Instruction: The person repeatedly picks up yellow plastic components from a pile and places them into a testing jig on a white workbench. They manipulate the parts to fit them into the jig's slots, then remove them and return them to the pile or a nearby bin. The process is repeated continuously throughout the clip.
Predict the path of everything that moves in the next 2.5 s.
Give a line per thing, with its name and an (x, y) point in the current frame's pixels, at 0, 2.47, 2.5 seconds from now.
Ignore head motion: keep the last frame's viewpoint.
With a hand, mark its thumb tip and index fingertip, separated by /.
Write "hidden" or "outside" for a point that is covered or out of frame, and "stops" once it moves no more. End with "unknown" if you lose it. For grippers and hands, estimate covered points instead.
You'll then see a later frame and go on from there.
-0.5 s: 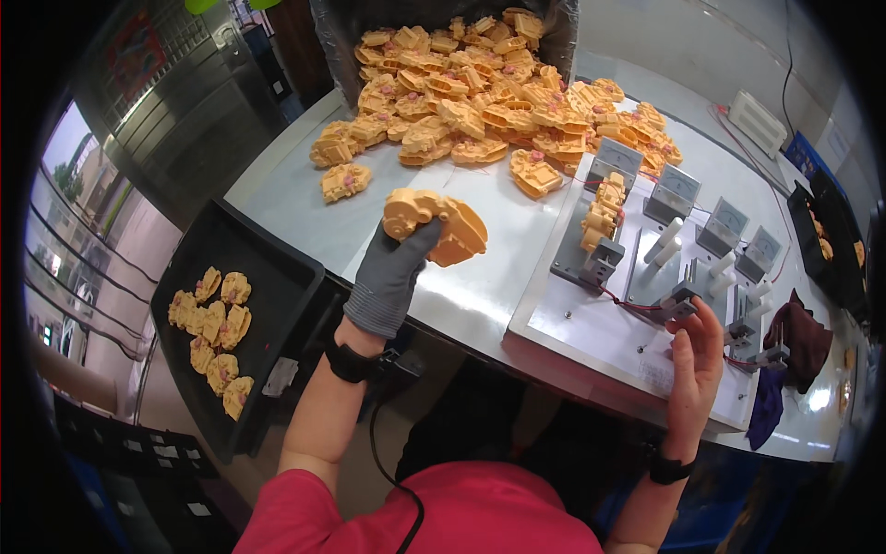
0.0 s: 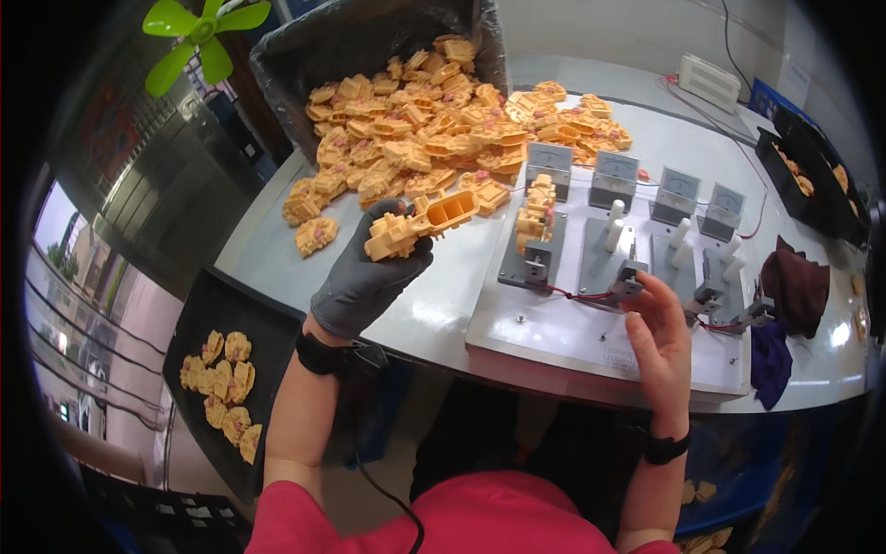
yellow plastic component: (419, 226) (621, 229) (621, 229)
yellow plastic component: (316, 235) (337, 249) (334, 246)
left hand: (419, 262)/(405, 206) (357, 253)/(337, 226) (355, 255)/(332, 229)
right hand: (627, 320)/(640, 276) (660, 311)/(656, 309) (658, 311)/(655, 310)

